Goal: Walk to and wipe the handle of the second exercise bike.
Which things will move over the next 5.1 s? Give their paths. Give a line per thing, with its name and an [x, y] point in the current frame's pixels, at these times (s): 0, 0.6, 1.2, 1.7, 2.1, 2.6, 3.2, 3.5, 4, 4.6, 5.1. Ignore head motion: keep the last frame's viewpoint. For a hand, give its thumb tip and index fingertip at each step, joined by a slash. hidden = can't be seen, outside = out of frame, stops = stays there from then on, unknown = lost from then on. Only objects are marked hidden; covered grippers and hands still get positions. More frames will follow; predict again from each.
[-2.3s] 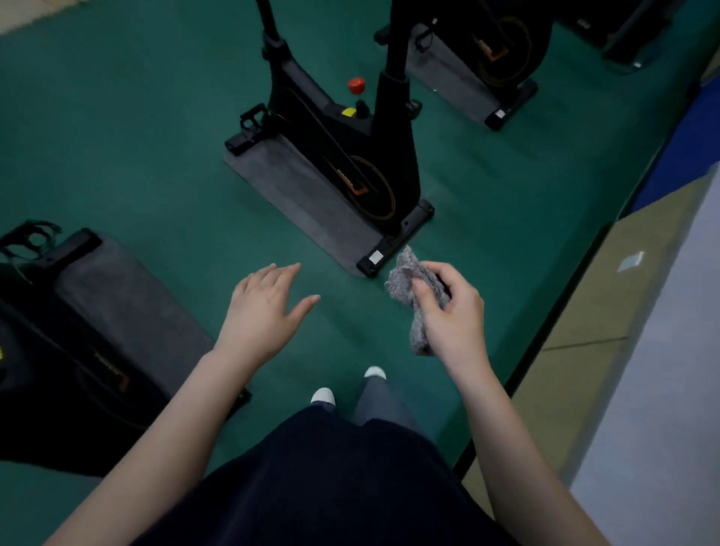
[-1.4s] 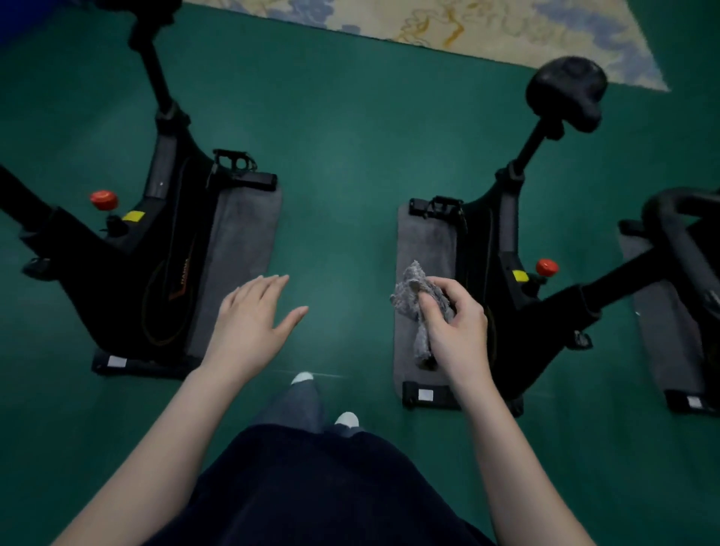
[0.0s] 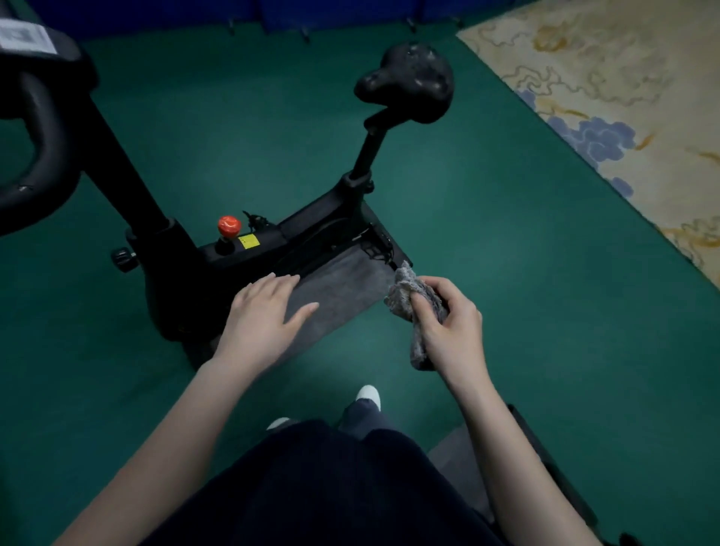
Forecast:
gray cleaning cloth: [414, 306] [401, 230] [271, 154] [57, 77] outside outside outside outside outside outside outside
left hand: [314, 300]/[296, 271] [300, 280]/[266, 262] [219, 241]/[185, 235] [89, 273]/[43, 288] outside outside outside outside outside outside outside
right hand: [414, 294]/[407, 284] [398, 221]/[391, 214] [269, 149]/[256, 142] [47, 68]/[17, 60] outside outside outside outside outside outside outside

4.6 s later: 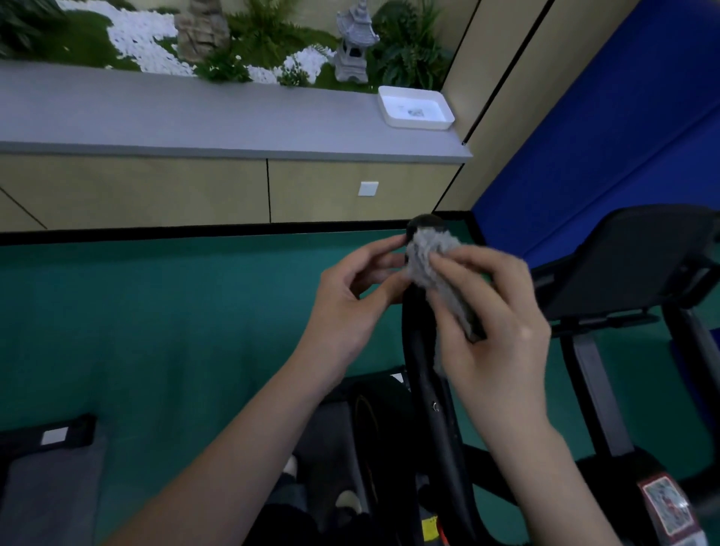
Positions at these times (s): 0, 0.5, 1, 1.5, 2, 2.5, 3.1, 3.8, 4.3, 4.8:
gray cleaning cloth: [439, 275] [430, 295] [418, 279] [384, 268] [387, 296] [457, 251] [452, 216] [436, 300] [457, 345] [458, 380]
left hand: [407, 277]/[411, 241] [407, 308]/[411, 294] [410, 326]/[405, 314] [412, 336]/[409, 324] [415, 335]/[412, 323] [415, 333]/[411, 324] [414, 333]/[409, 321] [415, 334]/[412, 304] [399, 327]/[411, 283] [408, 344]/[432, 301]
right hand: [441, 288]/[441, 255] [441, 306]/[429, 285] [410, 293]/[388, 280] [374, 259]/[365, 255] [367, 290]/[362, 284] [471, 247]/[464, 231] [474, 208]/[464, 197] [445, 286]/[431, 261] [470, 342]/[467, 307] [459, 381]/[444, 353]

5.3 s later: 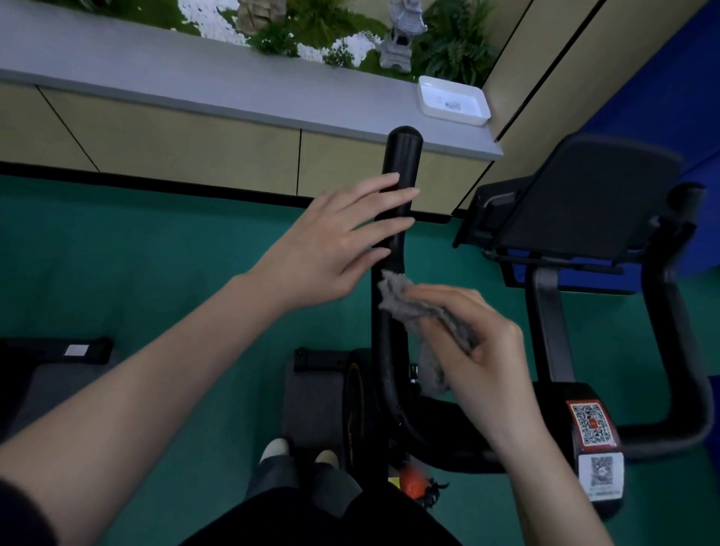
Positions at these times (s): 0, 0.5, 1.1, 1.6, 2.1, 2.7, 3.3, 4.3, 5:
gray cleaning cloth: [422, 320] [430, 289] [416, 284] [431, 320] [422, 344] [401, 328] [390, 307] [399, 332] [421, 380]
left hand: [385, 243]/[404, 218] [399, 233]/[413, 212] [399, 235]/[413, 218] [399, 232]/[406, 216] [411, 231]/[404, 218] [410, 221]/[406, 225] [410, 215]/[411, 220] [410, 276]/[403, 274] [410, 274]/[398, 277]
right hand: [421, 317]/[401, 292] [437, 278]/[431, 260] [410, 266]/[395, 250] [421, 302]/[412, 298] [418, 327]/[407, 322] [407, 324]/[428, 317] [386, 310]/[404, 293] [406, 320]/[412, 306] [417, 352]/[409, 346]

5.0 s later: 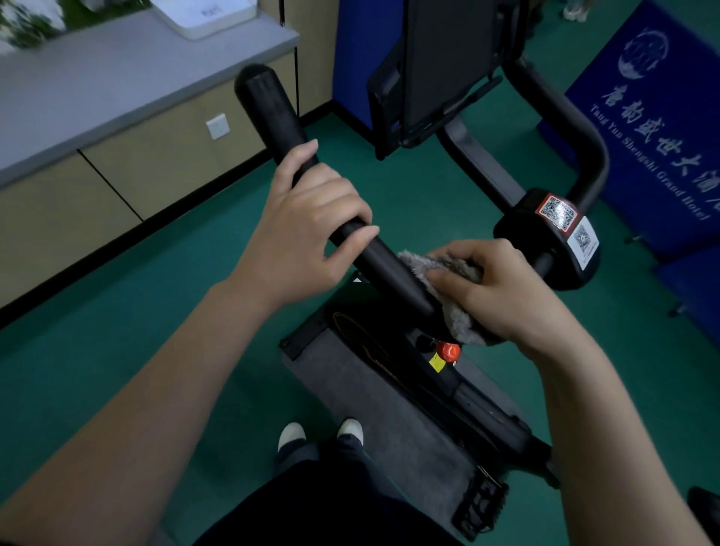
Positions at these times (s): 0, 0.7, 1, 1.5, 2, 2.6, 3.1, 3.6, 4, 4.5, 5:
gray cleaning cloth: [448, 287] [477, 303] [497, 282] [521, 284] [532, 291] [556, 301] [515, 331] [457, 351] [450, 349] [446, 347] [438, 343]
left hand: [373, 213]/[359, 223] [421, 254]/[400, 264] [421, 254]/[401, 263] [418, 254]/[398, 263] [414, 251]/[396, 263] [410, 251]/[393, 262] [415, 253]/[397, 263] [419, 253]/[398, 262] [417, 253]/[397, 262] [405, 251]/[403, 261] [404, 256]/[405, 258]
right hand: [426, 270]/[417, 271] [473, 303]/[461, 284] [497, 288]/[483, 275] [518, 285]/[509, 262] [532, 294]/[534, 277] [558, 302]/[573, 288] [521, 328]/[536, 314] [467, 348]/[478, 344] [456, 347]/[473, 344] [450, 344]/[464, 339] [444, 339]/[461, 333]

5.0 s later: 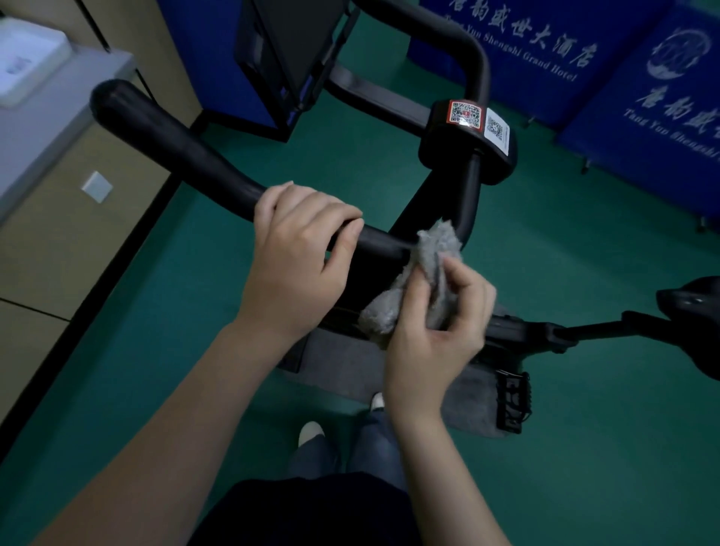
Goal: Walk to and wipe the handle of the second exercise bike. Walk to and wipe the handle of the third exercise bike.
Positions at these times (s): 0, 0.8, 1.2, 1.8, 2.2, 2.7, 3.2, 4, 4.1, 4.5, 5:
gray cleaning cloth: [421, 276] [389, 217] [435, 225] [448, 165] [433, 217] outside outside outside outside outside hidden
left hand: [354, 214]/[355, 216] [342, 213]/[332, 209] [367, 207]/[354, 219] [369, 209]/[353, 220] [357, 267]/[334, 255] outside outside outside outside outside outside
right hand: [424, 270]/[436, 257] [367, 207]/[356, 208] [417, 225]/[401, 226] [448, 162]/[433, 160] [424, 205]/[415, 200] outside outside outside outside outside unknown

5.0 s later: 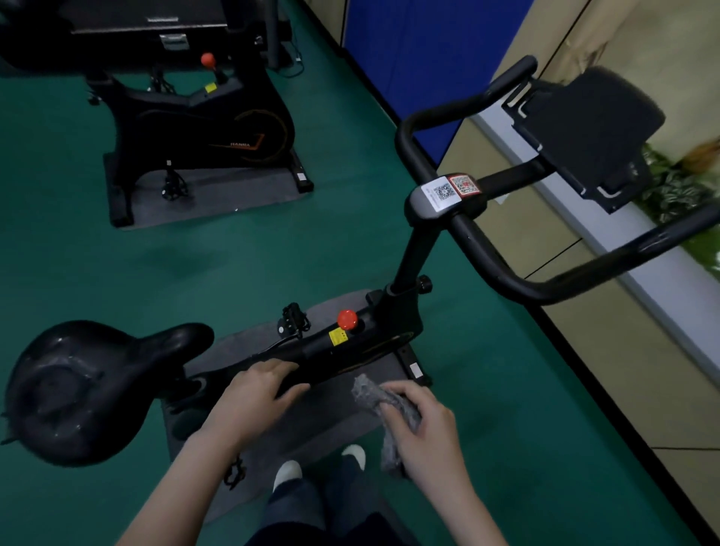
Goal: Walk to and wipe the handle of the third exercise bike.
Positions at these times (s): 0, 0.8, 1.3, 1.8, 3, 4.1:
gray cleaning cloth: [387, 412] [492, 264] [512, 225] [482, 235] [458, 209] [493, 270]
left hand: [308, 379]/[299, 358] [402, 273]/[392, 245] [455, 198]/[454, 173] [457, 202]/[473, 183] [447, 195]/[469, 185] [451, 237]/[465, 218]
right hand: [380, 406]/[374, 397] [487, 262]/[488, 243] [508, 221]/[511, 203] [482, 243]/[481, 223] [460, 208]/[465, 209] [493, 273]/[505, 266]

